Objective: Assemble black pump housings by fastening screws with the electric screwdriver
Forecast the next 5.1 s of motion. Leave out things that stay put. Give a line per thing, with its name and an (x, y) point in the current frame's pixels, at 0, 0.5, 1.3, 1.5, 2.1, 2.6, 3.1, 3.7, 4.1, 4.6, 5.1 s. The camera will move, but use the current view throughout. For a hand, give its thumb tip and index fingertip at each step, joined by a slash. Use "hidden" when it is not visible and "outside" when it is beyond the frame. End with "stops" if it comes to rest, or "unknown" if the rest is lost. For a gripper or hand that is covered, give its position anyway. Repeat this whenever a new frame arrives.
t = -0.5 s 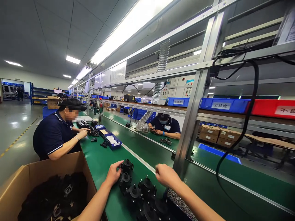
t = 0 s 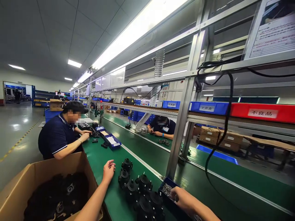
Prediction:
left hand: (116, 161)/(115, 162) (125, 174)/(125, 170) (136, 174)/(137, 172) (135, 174)/(135, 175) (125, 163)/(122, 163) (119, 163)/(119, 161) (118, 161)/(119, 162) (127, 168)/(125, 167) (126, 170)/(127, 170) (131, 174)/(133, 169) (124, 173)/(123, 172)

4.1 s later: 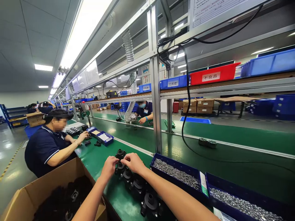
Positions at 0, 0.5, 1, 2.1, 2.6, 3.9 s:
left hand: (119, 161)/(119, 160) (123, 163)/(124, 158) (117, 164)/(117, 164) (115, 169)/(119, 166) (115, 174)/(119, 166) (113, 177)/(112, 173)
right hand: (122, 161)/(123, 163) (120, 162)/(121, 162) (120, 166)/(122, 167) (120, 164)/(124, 168) (122, 169)/(124, 167) outside

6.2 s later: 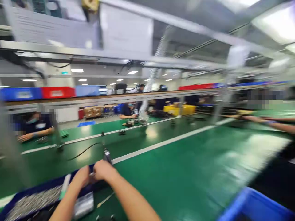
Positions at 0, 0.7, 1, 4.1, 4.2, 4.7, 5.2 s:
black pump housing: outside outside outside hidden hidden hidden (91, 209)

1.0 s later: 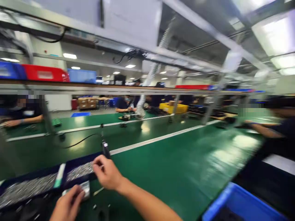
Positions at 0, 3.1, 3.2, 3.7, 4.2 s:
black pump housing: (102, 214) hidden hidden hidden (78, 197)
right hand: (94, 166)/(92, 167) (92, 200)/(95, 198) (85, 210)/(91, 205) (87, 202)/(89, 208) (86, 199)/(88, 208)

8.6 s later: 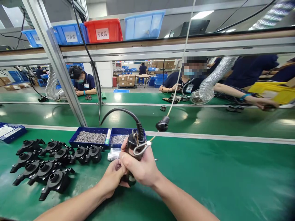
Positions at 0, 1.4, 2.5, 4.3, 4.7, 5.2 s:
black electric screwdriver: (133, 157) (134, 147) (135, 148) (143, 146) (146, 131) (152, 135)
black pump housing: (125, 178) (133, 183) (133, 184) (134, 178) stops
left hand: (132, 167)/(128, 170) (135, 178)/(131, 172) (138, 178)/(131, 172) (139, 173)/(136, 174) (128, 142)/(129, 140) unknown
right hand: (120, 159)/(124, 152) (118, 142)/(124, 137) (119, 146)/(124, 143) (128, 142)/(132, 138) (141, 135)/(142, 131) (134, 135)/(134, 132)

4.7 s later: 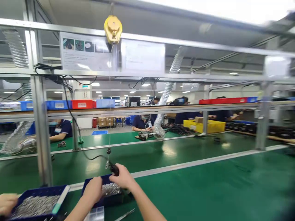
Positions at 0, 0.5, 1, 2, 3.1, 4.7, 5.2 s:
black electric screwdriver: (118, 174) (124, 177) stops
black pump housing: outside outside outside outside outside (98, 219) (100, 217)
right hand: (112, 179)/(113, 174) (107, 181)/(107, 178) unknown

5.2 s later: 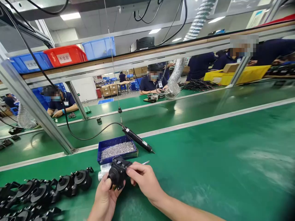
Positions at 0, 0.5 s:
right hand: (125, 169)/(126, 176) (126, 172)/(125, 182)

